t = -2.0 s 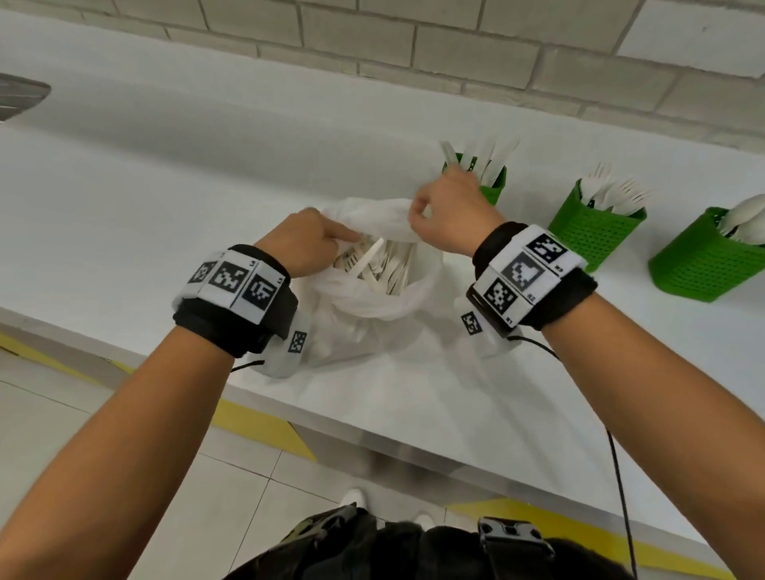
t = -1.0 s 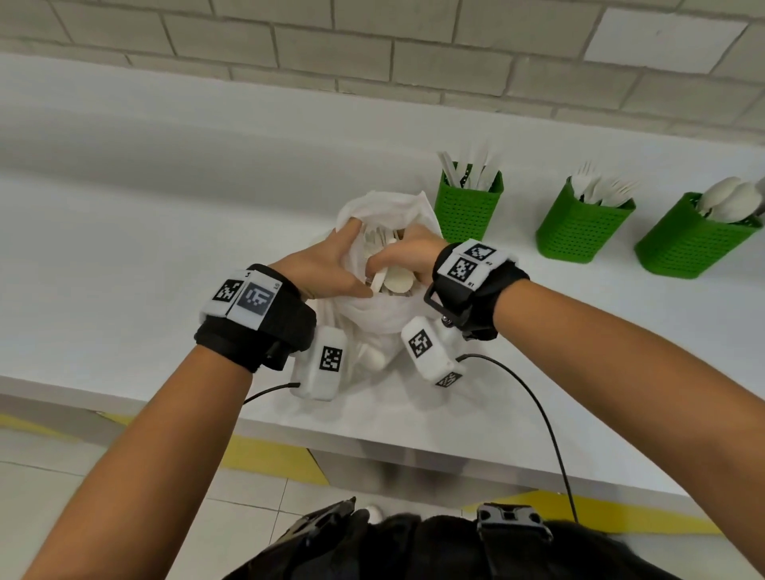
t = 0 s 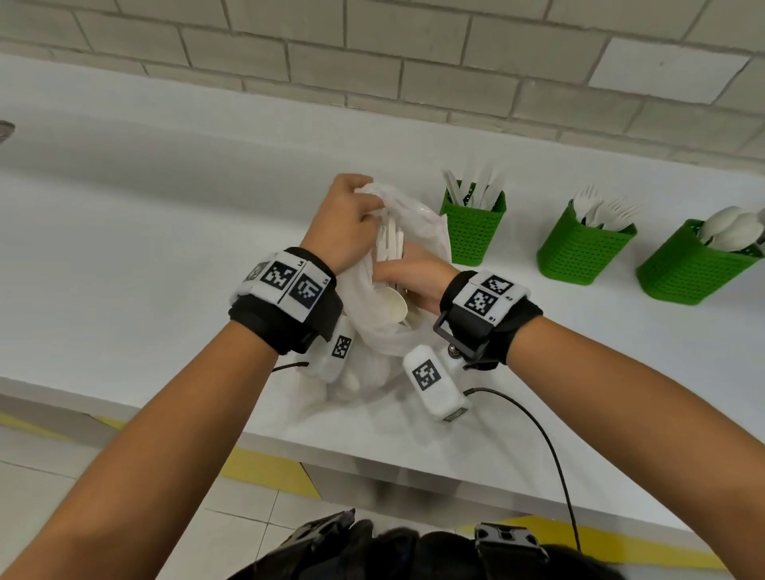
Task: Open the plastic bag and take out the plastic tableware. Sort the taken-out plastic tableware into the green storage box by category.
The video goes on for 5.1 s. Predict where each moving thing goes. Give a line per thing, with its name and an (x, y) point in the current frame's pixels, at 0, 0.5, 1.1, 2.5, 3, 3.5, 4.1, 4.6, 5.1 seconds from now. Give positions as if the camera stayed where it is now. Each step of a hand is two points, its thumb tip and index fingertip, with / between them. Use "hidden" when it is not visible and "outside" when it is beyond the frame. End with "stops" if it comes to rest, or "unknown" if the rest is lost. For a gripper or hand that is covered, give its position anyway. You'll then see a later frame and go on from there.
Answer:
white plastic bag: (378, 299) (360, 310) (374, 321) (379, 320) (322, 292) stops
bunch of mixed plastic cutlery: (390, 269) (413, 252) (422, 233) (496, 195) (552, 169) (577, 218) (573, 159) (552, 200) (523, 195)
left hand: (363, 213)/(384, 205) (338, 257)/(365, 232) (383, 301)/(389, 259) (383, 243)/(385, 245) (600, 248)/(586, 224) (657, 262)/(628, 174) (648, 201)/(607, 183) (629, 244)/(587, 214) (562, 240)/(558, 229)
right hand: (354, 280)/(348, 258) (383, 230)/(394, 243) (404, 184)/(417, 193) (526, 116)/(535, 132) (630, 92)/(606, 112) (622, 182)/(631, 177) (605, 224)/(534, 317) (609, 211)/(535, 229) (524, 189)/(519, 165)

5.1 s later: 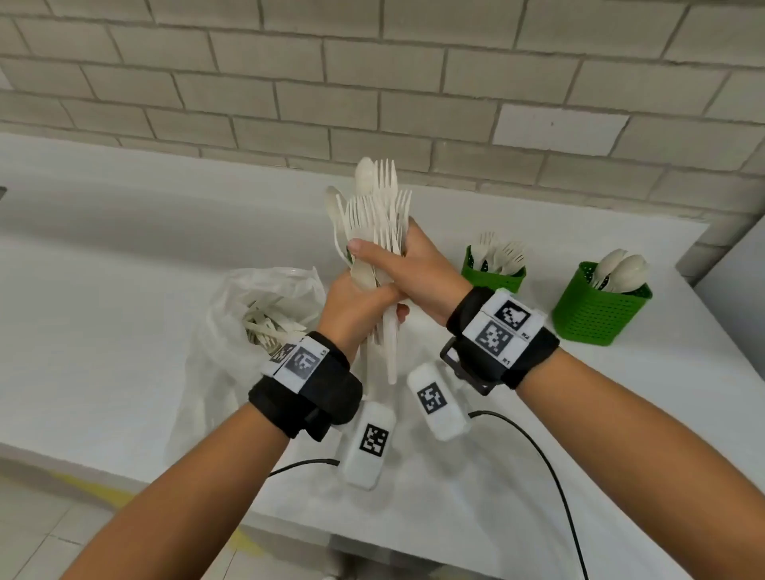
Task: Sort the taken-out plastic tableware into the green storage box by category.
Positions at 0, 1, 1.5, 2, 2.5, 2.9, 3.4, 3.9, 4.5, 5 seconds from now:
bunch of mixed plastic cutlery: (374, 245) (332, 242) (356, 246) (361, 242) (355, 249) (345, 244) (337, 242) (349, 242) (371, 245) (376, 237)
bunch of white plastic forks: hidden hidden (433, 238) (426, 224) (393, 205) (390, 191) (392, 211) (436, 221) (401, 217) (408, 209)
left hand: (405, 286)/(405, 275) (363, 251)/(369, 257) (381, 267)/(380, 250) (392, 261)/(388, 245) (385, 259)/(387, 238) (375, 250)/(379, 233) (365, 247)/(376, 243) (375, 255)/(373, 242) (417, 271)/(389, 236) (418, 271)/(388, 238)
right hand: (346, 241)/(364, 219) (353, 271)/(351, 275) (421, 248)/(414, 232) (419, 211)/(409, 225) (368, 227)/(390, 244) (370, 209)/(385, 230) (371, 209)/(374, 221) (437, 197)/(430, 206) (361, 230)/(383, 245) (374, 225)/(393, 238)

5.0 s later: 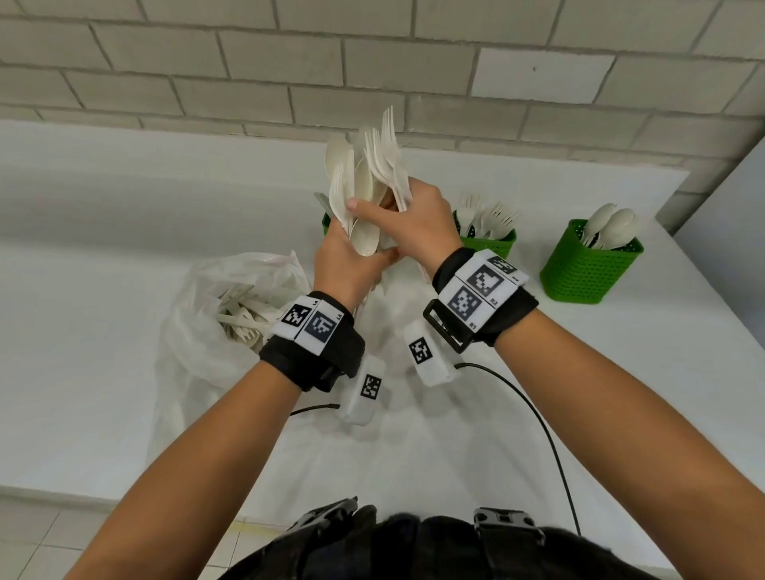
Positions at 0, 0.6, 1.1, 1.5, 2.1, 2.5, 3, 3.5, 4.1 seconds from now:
bunch of mixed plastic cutlery: (356, 209) (346, 227) (337, 226) (339, 226) (350, 230) (362, 232) (323, 232) (301, 244) (303, 242)
bunch of white plastic forks: (392, 173) (454, 176) (536, 166) (507, 176) (490, 223) stops
bunch of white plastic forks: hidden hidden hidden hidden hidden hidden (373, 213) (347, 198) (382, 167)
left hand: (406, 244)/(369, 208) (386, 245)/(370, 237) (376, 238)/(362, 230) (374, 241)/(364, 233) (383, 243)/(379, 231) (388, 246)/(390, 246) (356, 251)/(360, 226) (327, 254)/(336, 244) (334, 277)/(336, 277)
right hand: (353, 195)/(376, 209) (428, 157)/(432, 169) (510, 140)/(503, 175) (462, 185)/(486, 199) (479, 181)/(506, 153) (448, 161)/(445, 171) (364, 204)/(365, 223) (330, 194)/(327, 206) (344, 148)/(354, 164)

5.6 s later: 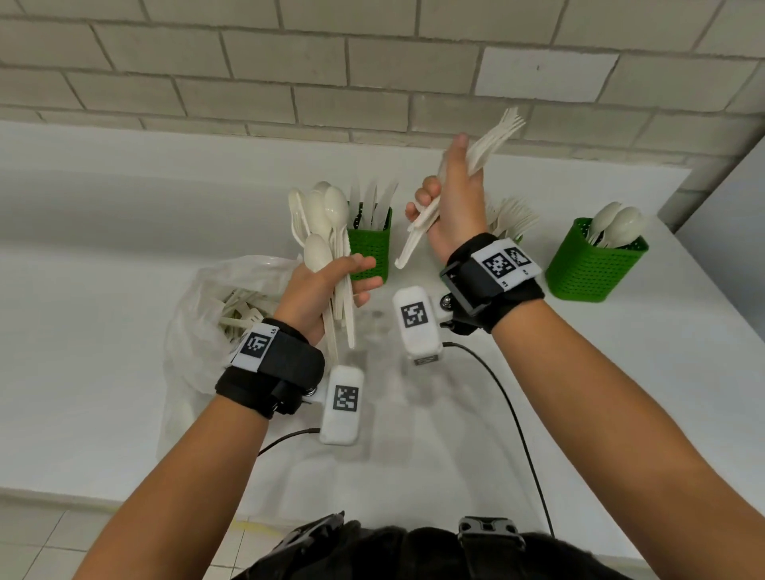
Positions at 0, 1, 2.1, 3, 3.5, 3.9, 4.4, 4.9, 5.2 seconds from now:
bunch of mixed plastic cutlery: (325, 251) (295, 248) (314, 229) (336, 220) (351, 221) (347, 211) (347, 223) (315, 224) (300, 217)
bunch of white plastic forks: (460, 185) (510, 168) (483, 207) stops
white plastic knife: hidden hidden (355, 272) (359, 154) (392, 125) (411, 108) (496, 38) (435, 172) (450, 132)
white plastic fork: hidden hidden hidden hidden (347, 195) (368, 177) (444, 114) (398, 190) (359, 234)
left hand: (361, 257)/(360, 255) (331, 251)/(324, 251) (344, 220)/(363, 224) (360, 250)/(340, 231) (364, 245)/(349, 226) (367, 245)/(351, 221) (368, 246)/(360, 251) (353, 223)/(350, 226) (335, 228)/(332, 212)
right hand: (455, 138)/(443, 151) (482, 172)/(495, 191) (333, 275)/(340, 246) (331, 173)/(340, 189) (350, 138)/(360, 166) (387, 118)/(375, 137) (462, 25)/(440, 49) (395, 159)/(397, 165) (379, 193)/(423, 130)

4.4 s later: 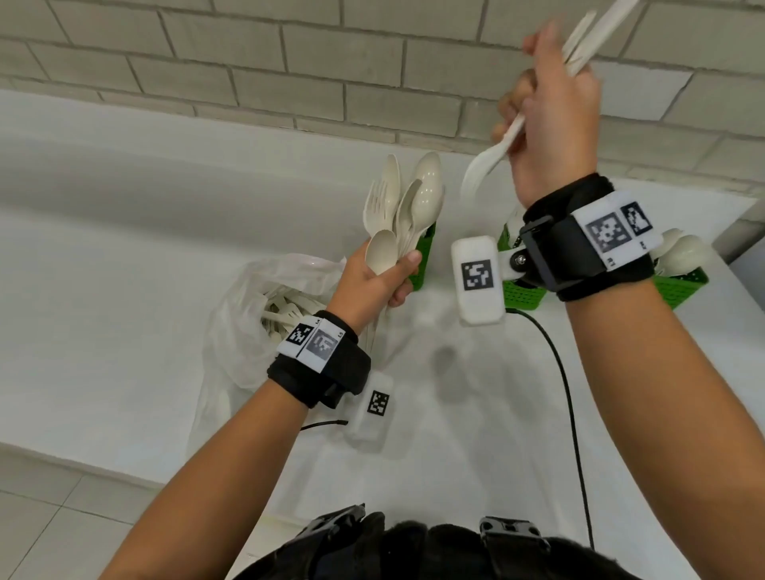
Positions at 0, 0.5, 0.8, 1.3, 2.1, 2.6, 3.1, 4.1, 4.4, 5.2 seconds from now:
bunch of mixed plastic cutlery: (398, 227) (367, 226) (352, 218) (376, 218) (383, 235) (382, 236) (406, 214) (370, 221) (325, 234) (400, 241)
white plastic knife: (586, 50) (494, 183) (516, 144) (452, 186) (453, 196) (448, 203) (483, 199) (471, 107) (406, 159) hidden
white plastic fork: (516, 126) (453, 199) (410, 240) (406, 214) (389, 235) (387, 242) hidden hidden hidden hidden
left hand: (417, 253)/(408, 257) (406, 228)/(401, 231) (386, 232)/(385, 216) (425, 225)/(402, 228) (414, 227)/(431, 233) (402, 242)/(421, 235) (429, 241)/(426, 261) (390, 243)/(374, 225) (354, 229)/(355, 230) (429, 245)/(431, 245)
right hand: (550, 34)/(523, 58) (453, 167)/(455, 172) (436, 200)/(486, 139) (406, 203)/(397, 226) (407, 208)/(411, 218) (414, 216)/(412, 226) (434, 216)/(438, 210) (442, 104)/(426, 108) (391, 163)/(383, 174) (491, 136)/(468, 142)

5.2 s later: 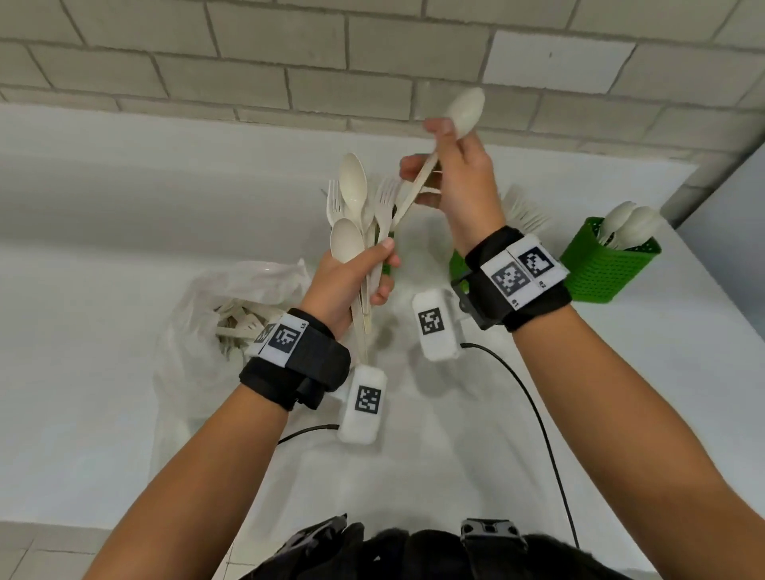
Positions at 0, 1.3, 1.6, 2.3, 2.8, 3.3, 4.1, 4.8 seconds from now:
bunch of mixed plastic cutlery: (359, 239) (466, 243) (474, 250) (484, 256) (497, 254) (473, 258) (461, 246) (504, 244)
bunch of white plastic spoons: (436, 155) (528, 230) (576, 210) (690, 175) (627, 226) stops
bunch of white plastic spoons: hidden hidden hidden hidden hidden (562, 228) (519, 233) (680, 183)
left hand: (390, 241)/(392, 241) (495, 259)/(483, 235) (515, 252)/(496, 242) (490, 236)/(502, 257) (522, 248)/(516, 257) (483, 241)/(493, 259) (479, 246)/(481, 239) (528, 245)/(526, 253)
right hand: (443, 121)/(420, 129) (478, 215)/(486, 229) (547, 192)/(535, 203) (681, 155)/(659, 168) (559, 195)/(570, 212) (549, 190)/(552, 202) (517, 210)/(513, 212) (658, 156)/(648, 175)

